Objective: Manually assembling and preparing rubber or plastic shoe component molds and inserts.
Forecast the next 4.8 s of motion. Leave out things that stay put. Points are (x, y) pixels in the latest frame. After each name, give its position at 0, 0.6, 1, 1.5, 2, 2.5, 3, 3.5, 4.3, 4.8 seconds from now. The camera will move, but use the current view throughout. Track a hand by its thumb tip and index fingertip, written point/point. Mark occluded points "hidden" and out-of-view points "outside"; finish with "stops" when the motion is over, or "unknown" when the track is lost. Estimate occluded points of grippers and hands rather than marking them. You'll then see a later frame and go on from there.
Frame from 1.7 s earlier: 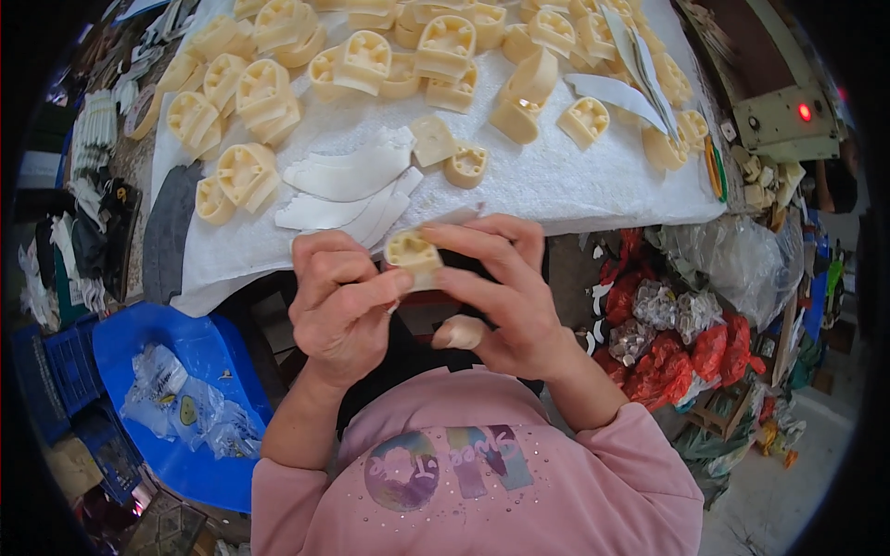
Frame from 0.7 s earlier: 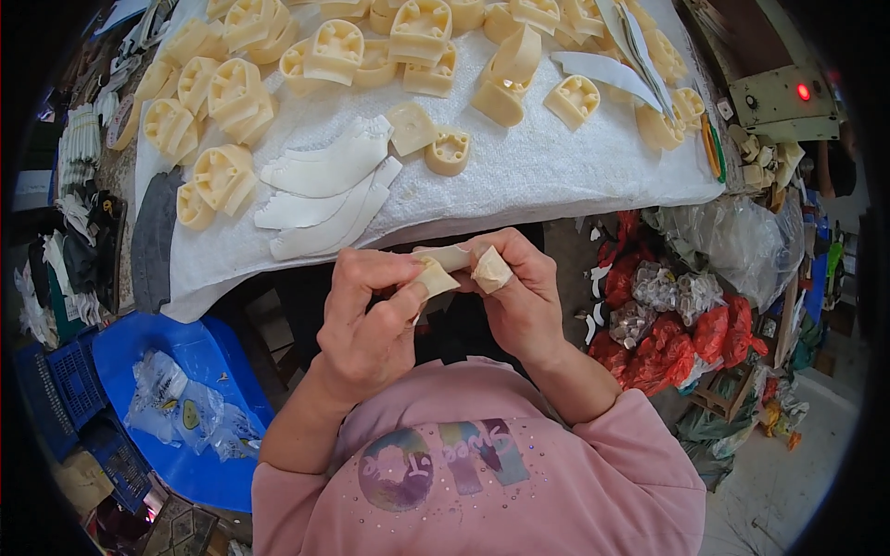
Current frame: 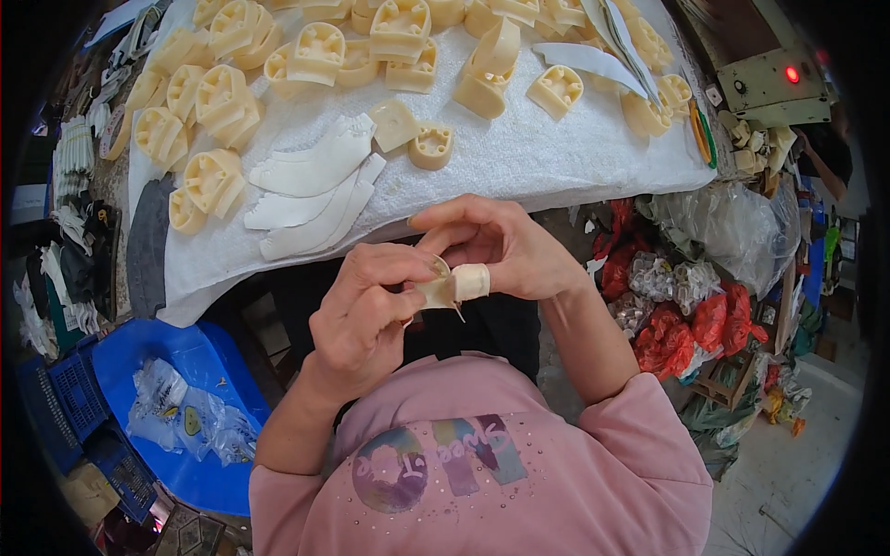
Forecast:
cream plastic heel block: (437, 288) (424, 255) (438, 259) (436, 249) (421, 282) (414, 277) (409, 256) (426, 257) (426, 263) (403, 259)
metallic pink strip with white backing: (449, 278) (415, 245) (423, 250) (409, 254) (411, 250) (404, 259) (389, 260) (415, 284) (410, 248) (388, 241)
left hand: (420, 293)/(409, 304) (414, 261)/(402, 237) (428, 264)/(420, 254) (432, 307)/(422, 259) (400, 276)/(402, 207) (396, 274)/(390, 207) (352, 262)/(370, 178) (419, 284)/(408, 224) (448, 262)/(405, 251) (424, 251)/(384, 249)
right hand: (446, 283)/(414, 227) (425, 273)/(413, 240) (434, 243)/(444, 234) (444, 278)/(440, 190) (428, 264)/(412, 231) (406, 290)/(379, 254) (424, 262)/(400, 221) (454, 216)/(436, 222) (450, 213)/(410, 218) (422, 240)/(406, 211)

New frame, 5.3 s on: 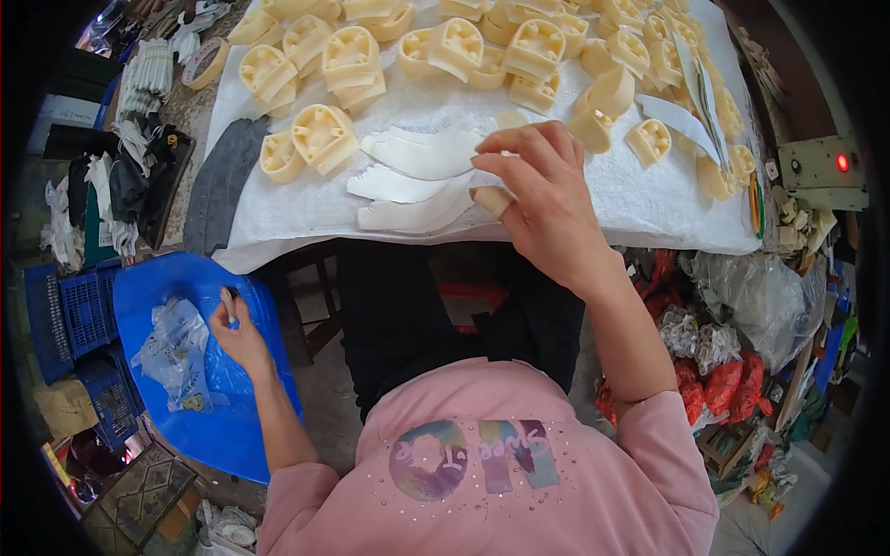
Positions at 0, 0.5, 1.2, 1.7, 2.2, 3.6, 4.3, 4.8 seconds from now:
cream plastic heel block: (228, 304) (236, 316) (250, 336) stops
metallic pink strip with white backing: (232, 304) (239, 317) (250, 337) stops
cream plastic heel block: (548, 162) (548, 162) (548, 162) (548, 162) (548, 162) (534, 260) (515, 239) (512, 231)
metallic pink strip with white backing: (421, 153) (405, 146) (401, 142) (558, 2) (443, 177) (474, 223) (474, 224) (491, 234)
left hand: (238, 300)/(231, 303) (222, 298)/(207, 288) (420, 200)/(432, 168) (425, 194)/(435, 169) (419, 175)/(465, 158) (472, 235)/(513, 206) (459, 236)/(462, 210) (498, 248)/(492, 218)
right hand: (501, 193)/(484, 166) (460, 172)/(455, 162) (480, 158)/(451, 149) (604, 55)/(612, 46) (532, 182)/(555, 162) (533, 260)/(557, 245) (528, 257)/(537, 239) (520, 265)/(524, 255)

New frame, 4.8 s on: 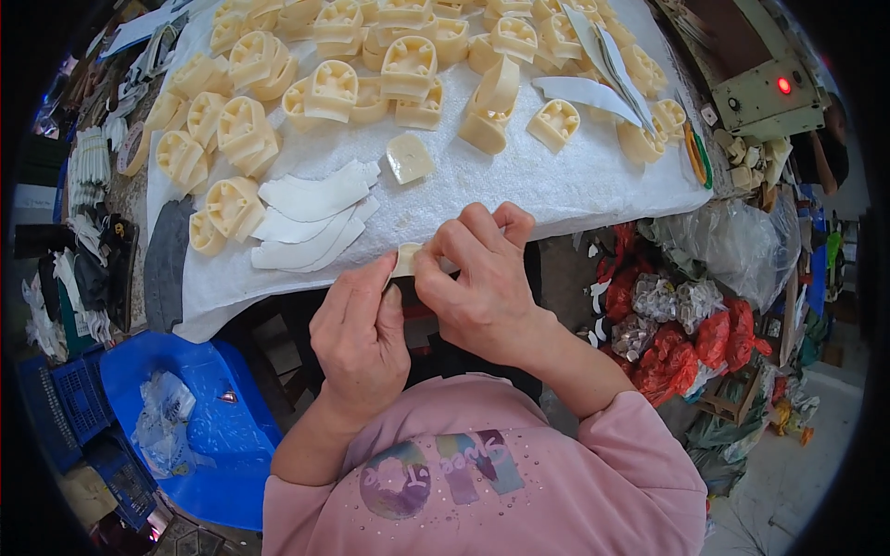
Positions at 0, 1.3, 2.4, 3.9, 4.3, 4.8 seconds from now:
cream plastic heel block: (409, 260) (365, 279) (415, 291) (437, 291) (454, 268) (427, 300)
metallic pink strip with white backing: (392, 267) (395, 244) (423, 271) (442, 297) (429, 279) (409, 278)
left hand: (396, 281)/(387, 252) (359, 296)/(354, 296) (401, 300)/(396, 308) (433, 301)/(416, 290) (414, 336)/(419, 265) (388, 293)/(419, 237)
right hand: (433, 288)/(428, 280) (436, 312)/(439, 284) (452, 273)/(435, 261) (459, 309)/(449, 288) (447, 301)/(448, 215) (430, 295)/(415, 264)

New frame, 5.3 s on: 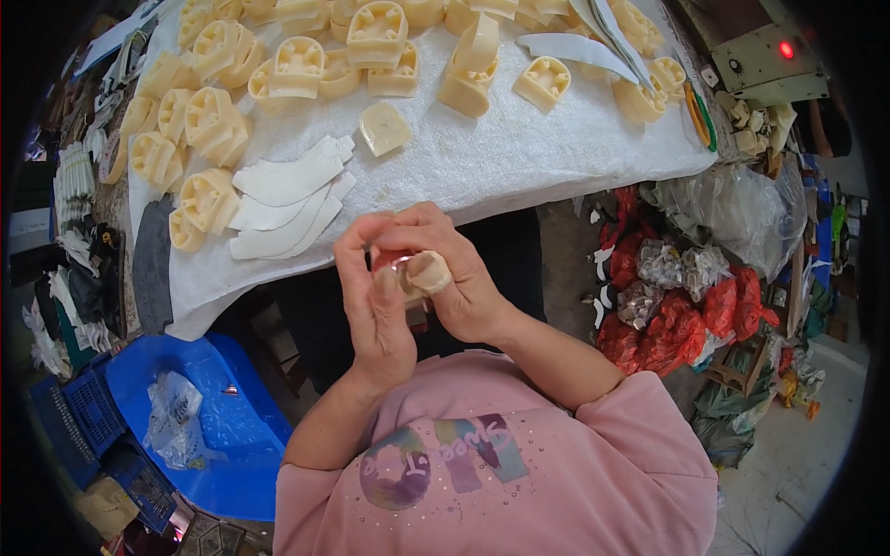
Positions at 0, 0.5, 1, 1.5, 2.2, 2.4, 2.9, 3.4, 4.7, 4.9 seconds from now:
cream plastic heel block: (410, 279) (395, 262) (398, 262) (389, 241) (397, 258) (399, 250) (408, 259) (420, 272) (192, 354) hidden
metallic pink strip with white backing: (394, 260) (382, 246) (384, 258) (375, 254) (380, 272) (387, 242) (396, 287) (421, 302) (197, 354) hidden
left hand: (376, 278)/(366, 210) (376, 264)/(376, 202) (412, 276)/(372, 189) (294, 239)/(379, 180) (305, 237)/(380, 190) (364, 304)/(352, 187) (412, 275)/(375, 219) (426, 281)/(395, 246) (199, 348)/(187, 354) (236, 366)/(236, 367)
right hand: (394, 282)/(373, 261) (412, 251)/(377, 228) (397, 228)/(394, 230) (411, 259)/(391, 202) (422, 277)/(410, 233) (396, 257)/(412, 231) (432, 198)/(414, 214) (436, 241)/(417, 241) (354, 199)/(330, 179) (350, 174)/(328, 163)

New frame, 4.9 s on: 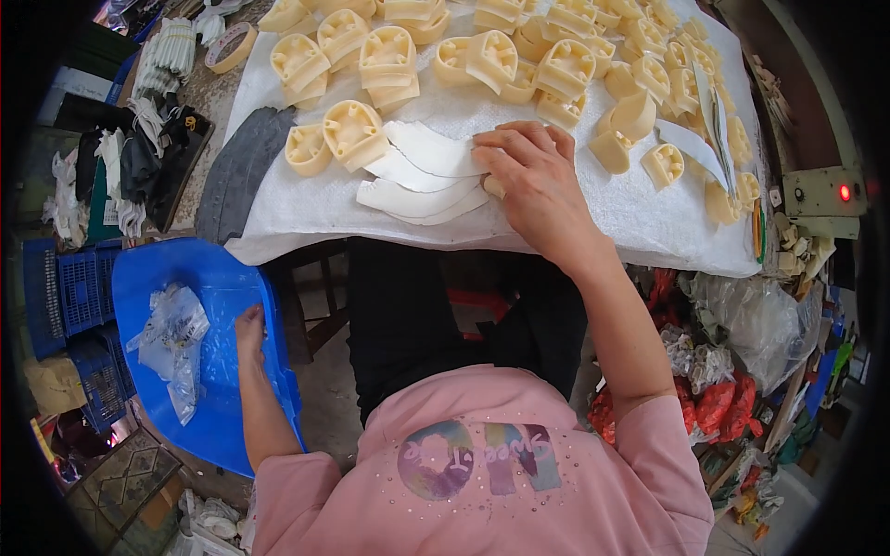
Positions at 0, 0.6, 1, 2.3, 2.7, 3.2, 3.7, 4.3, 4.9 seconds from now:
cream plastic heel block: (546, 149) (546, 149) (546, 149) (607, 209) (554, 270) (576, 252) (627, 218) (784, 257) (768, 247)
metallic pink strip with white backing: (434, 153) (448, 153) (521, 138) (460, 177) (479, 227) (486, 227) (478, 225) (447, 221) (452, 219)
left hand: (259, 307)/(257, 308) (446, 232)/(467, 211) (475, 220)/(497, 185) (466, 192)/(479, 153) (483, 236)/(514, 212) (490, 236)/(519, 214) (476, 226)/(495, 197) (451, 220)/(472, 195) (452, 219)/(474, 192)
right hand: (500, 174)/(485, 156) (516, 163)/(503, 159) (584, 139)/(570, 105) (603, 226)/(619, 206) (549, 273)/(578, 256) (565, 265)/(599, 248) (638, 238)/(638, 231) (779, 258)/(787, 258) (749, 244)/(760, 235)

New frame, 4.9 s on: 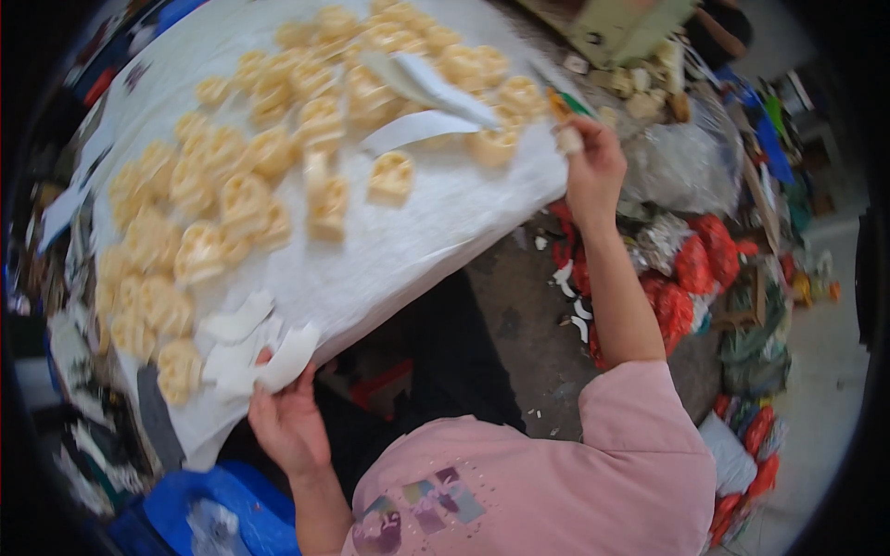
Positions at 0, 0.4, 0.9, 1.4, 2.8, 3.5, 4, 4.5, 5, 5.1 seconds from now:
metallic pink strip with white backing: (275, 368) (282, 369) (289, 365) (282, 366) (281, 344) (392, 252) (392, 274) hidden hidden hidden
cream plastic heel block: (327, 225) (330, 222) (380, 230) (305, 390) (507, 181) (618, 121) (611, 123) stops
left hand: (255, 384)/(264, 347) (259, 382)/(277, 347) (266, 376)/(287, 342) (270, 381)/(288, 339) (272, 354)/(277, 320) (375, 247)/(379, 247) (384, 269)/(384, 270) (428, 277)/(429, 254) (439, 279)/(434, 252) (439, 282)/(434, 255)
right hand: (558, 148)/(562, 128) (355, 241)/(344, 209) (406, 239)/(381, 210) (328, 378)/(308, 374) (523, 202)/(522, 184) (627, 149)/(627, 129) (636, 145)/(630, 122) outside outside outside

